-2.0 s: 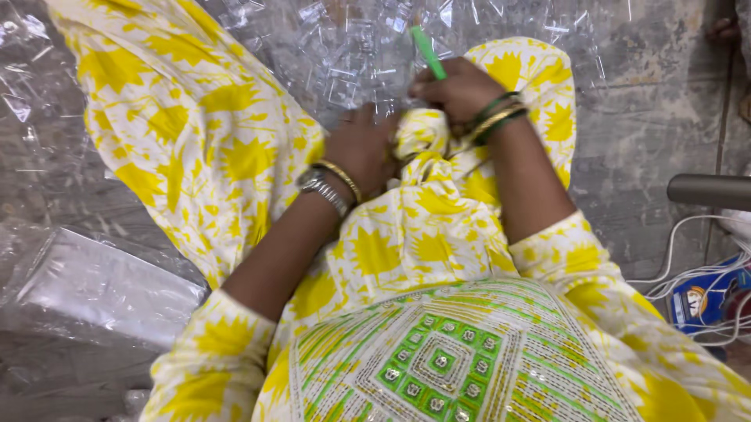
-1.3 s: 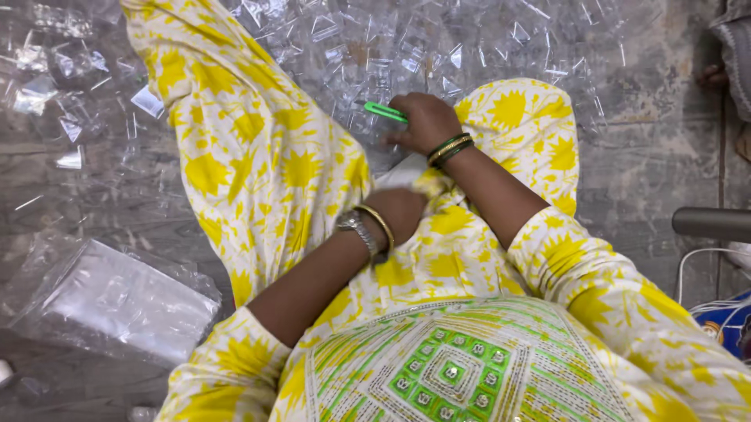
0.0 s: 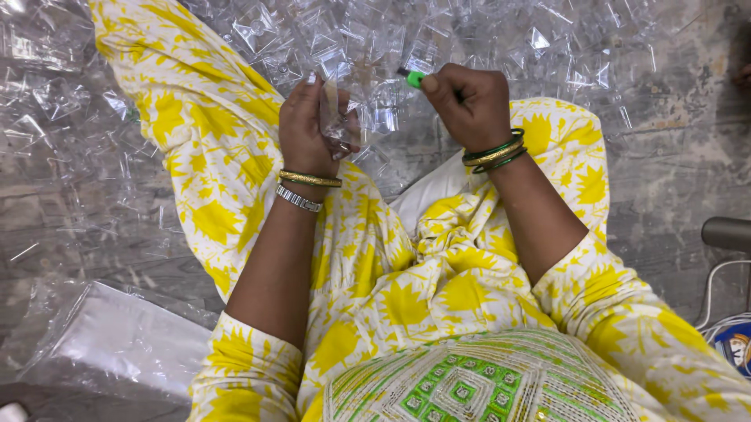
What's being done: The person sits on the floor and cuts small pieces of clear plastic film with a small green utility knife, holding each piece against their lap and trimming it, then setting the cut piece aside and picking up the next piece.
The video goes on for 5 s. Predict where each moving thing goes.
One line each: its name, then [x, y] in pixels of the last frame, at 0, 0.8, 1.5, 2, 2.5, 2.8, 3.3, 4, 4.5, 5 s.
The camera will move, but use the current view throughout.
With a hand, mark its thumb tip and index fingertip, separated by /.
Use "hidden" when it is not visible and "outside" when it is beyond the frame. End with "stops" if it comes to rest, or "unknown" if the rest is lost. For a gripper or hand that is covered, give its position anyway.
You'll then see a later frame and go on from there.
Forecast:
green utility knife: [414, 79] [386, 94] [459, 63] [516, 46] [410, 63] [382, 66] [442, 59] [379, 93] [438, 71] [448, 73]
small clear plastic box: [341, 117] [321, 97] [424, 101] hidden hidden hidden hidden hidden hidden hidden
small clear plastic box: hidden hidden hidden hidden hidden hidden [354, 92] [320, 72] [404, 76] hidden
left hand: [312, 78]/[330, 93] [283, 68]/[304, 77] [347, 84]/[364, 71] [314, 55]/[320, 54] [297, 42]/[303, 42] [292, 47]/[298, 43] [321, 46]/[351, 63] [277, 46]/[310, 48] [362, 68]/[360, 51] [345, 71]/[375, 78]
right hand: [419, 80]/[434, 99] [398, 98]/[408, 126] [433, 83]/[433, 71] [499, 53]/[510, 50] [414, 87]/[418, 70] [396, 82]/[401, 75] [424, 66]/[423, 69] [391, 94]/[407, 125] [417, 80]/[421, 68] [416, 103]/[422, 94]

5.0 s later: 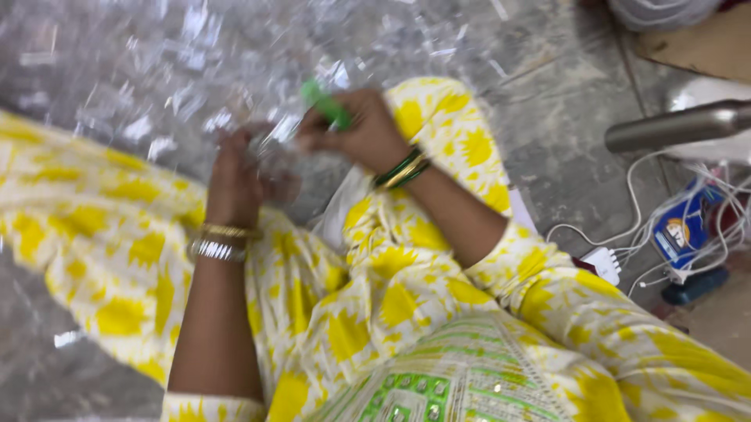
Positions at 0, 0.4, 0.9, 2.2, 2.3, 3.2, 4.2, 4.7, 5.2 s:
green utility knife: [325, 105] [293, 162] [286, 113] [373, 51] [370, 52] [366, 58] [353, 43] [317, 92] [296, 113]
small clear plastic box: [270, 152] [243, 167] [237, 149] hidden hidden hidden hidden hidden hidden
small clear plastic box: hidden hidden hidden hidden hidden hidden [280, 143] [261, 147] [250, 154]
left hand: [233, 137]/[269, 130] [210, 141]/[253, 149] [191, 125]/[214, 125] [284, 145]/[274, 150] [285, 138]/[283, 134] [311, 189]/[289, 177] [256, 119]/[266, 120] [219, 115]/[259, 124] [223, 123]/[254, 138]
right hand: [307, 141]/[310, 132] [295, 169]/[292, 158] [299, 114]/[317, 128] [372, 68]/[370, 62] [355, 81]/[351, 76] [376, 67]/[366, 58] [329, 53]/[334, 49] [293, 102]/[286, 96] [298, 115]/[318, 110]

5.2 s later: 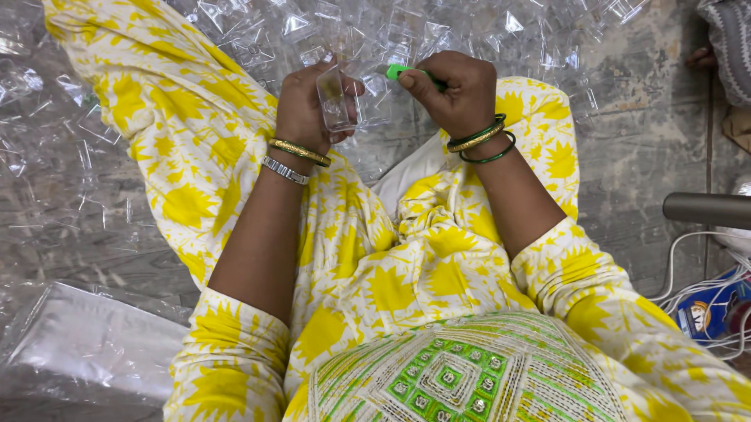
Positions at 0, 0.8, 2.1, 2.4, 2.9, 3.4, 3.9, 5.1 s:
green utility knife: [398, 73] [359, 123] [352, 88] [407, 57] [382, 66] [367, 87] [364, 96] [515, 20]
small clear plastic box: [338, 98] [305, 78] hidden hidden hidden hidden hidden hidden
small clear plastic box: hidden hidden hidden [351, 83] [325, 94] [304, 86] [302, 78] hidden
left hand: [325, 59]/[347, 84] [263, 50]/[291, 59] [278, 55]/[285, 56] [317, 57]/[330, 65] [304, 53]/[331, 85] [270, 51]/[301, 68] [255, 50]/[281, 60] [290, 45]/[293, 47]
right hand: [401, 75]/[418, 77] [376, 118]/[382, 139] [384, 98]/[368, 86] [379, 88]/[381, 69] [393, 70]/[402, 79] [374, 91]/[391, 104] [373, 102]/[374, 127] [487, 19]/[496, 8]

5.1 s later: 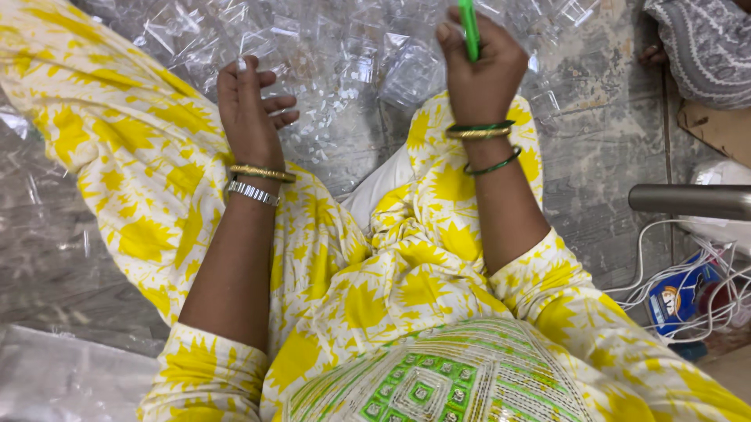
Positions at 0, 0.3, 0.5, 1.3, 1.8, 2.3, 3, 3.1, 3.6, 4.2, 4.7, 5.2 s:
green utility knife: [469, 29] [306, 70] [304, 83] [350, 65] [342, 103] [314, 104] [383, 61] [375, 68] [327, 101] [328, 115] [322, 115] [325, 109]
small clear plastic box: hidden hidden hidden [292, 106] [271, 104] [257, 104] [314, 98] [305, 99] [277, 78] [292, 80] [292, 84] [286, 92]
left hand: [246, 63]/[252, 64] [211, 69]/[219, 62] [225, 69]/[226, 64] [260, 75]/[274, 92] [241, 77]/[248, 96] [220, 76]/[236, 97] [281, 71]/[304, 74] [278, 72]/[307, 69] [229, 55]/[258, 51] [284, 69]/[275, 54] [274, 68]/[270, 60] [239, 65]/[257, 59]
right hand: [442, 29]/[450, 18] [323, 85]/[310, 39] [320, 102]/[316, 81] [359, 68]/[368, 88] [341, 105]/[365, 112] [332, 110]/[339, 136] [348, 73]/[346, 66] [345, 83]/[343, 82] [334, 109]/[347, 120] [300, 138]/[349, 130] [296, 137]/[348, 134] [297, 126]/[338, 128]

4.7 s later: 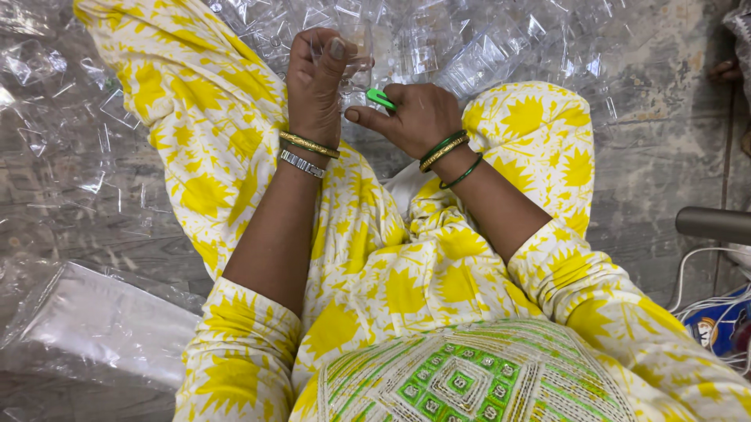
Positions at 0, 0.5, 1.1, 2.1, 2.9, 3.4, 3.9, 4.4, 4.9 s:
green utility knife: [379, 98] [383, 93] [415, 82] [635, 57] [376, 143] stops
small clear plastic box: [353, 64] [347, 72] [369, 64] hidden hidden hidden hidden hidden hidden
small clear plastic box: hidden hidden hidden hidden [327, 41] [341, 64] [339, 60] [353, 60] [372, 71]
stack of nested clear plastic boxes: [478, 63] [478, 63] [478, 63] [478, 63] [489, 62] [453, 66] [583, 117] [687, 157] [696, 148]
left hand: [339, 46]/[334, 39] [309, 40]/[323, 37] [337, 51]/[340, 45] [335, 120]/[328, 114] [347, 49]/[329, 44] [325, 64]/[311, 37] [354, 72]/[321, 47] [365, 92]/[341, 49] [392, 102]/[371, 47]
right hand: [350, 117]/[398, 121] [352, 107]/[389, 114] [374, 89]/[402, 59] [588, 29]/[626, 17] [461, 74]/[542, 29] [400, 63]/[466, 42] unknown

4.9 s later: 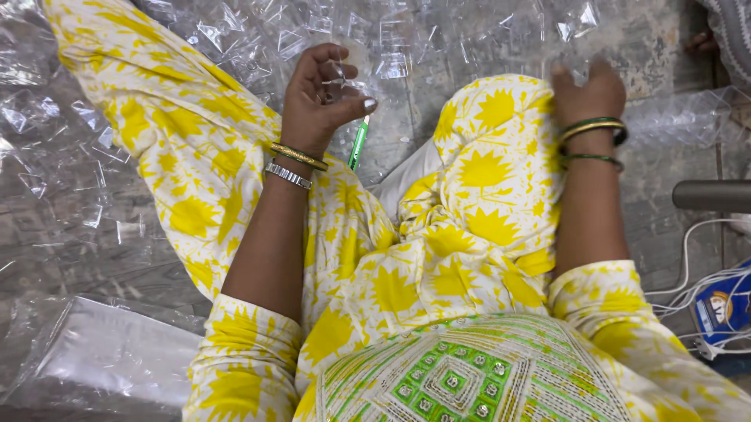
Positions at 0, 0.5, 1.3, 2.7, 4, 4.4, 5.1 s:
green utility knife: [359, 143] [365, 135] [386, 92] [384, 114] [411, 39] [390, 45] [409, 60]
small clear plastic box: [346, 77] [342, 80] [334, 109] [341, 98] hidden hidden hidden
small clear plastic box: hidden hidden hidden hidden hidden [375, 125] [333, 88]
left hand: [369, 106]/[342, 55] [299, 53]/[338, 56] [308, 59]/[335, 78] [322, 75]/[318, 74] [345, 97]/[345, 94] [361, 122]/[361, 124] [304, 48]/[341, 63]
right hand: [564, 64]/[566, 72] [361, 142]/[372, 128] [391, 90]/[392, 97] [363, 121]/[370, 111] [412, 58]/[408, 47] [395, 50]/[391, 43] [401, 80]/[400, 67]

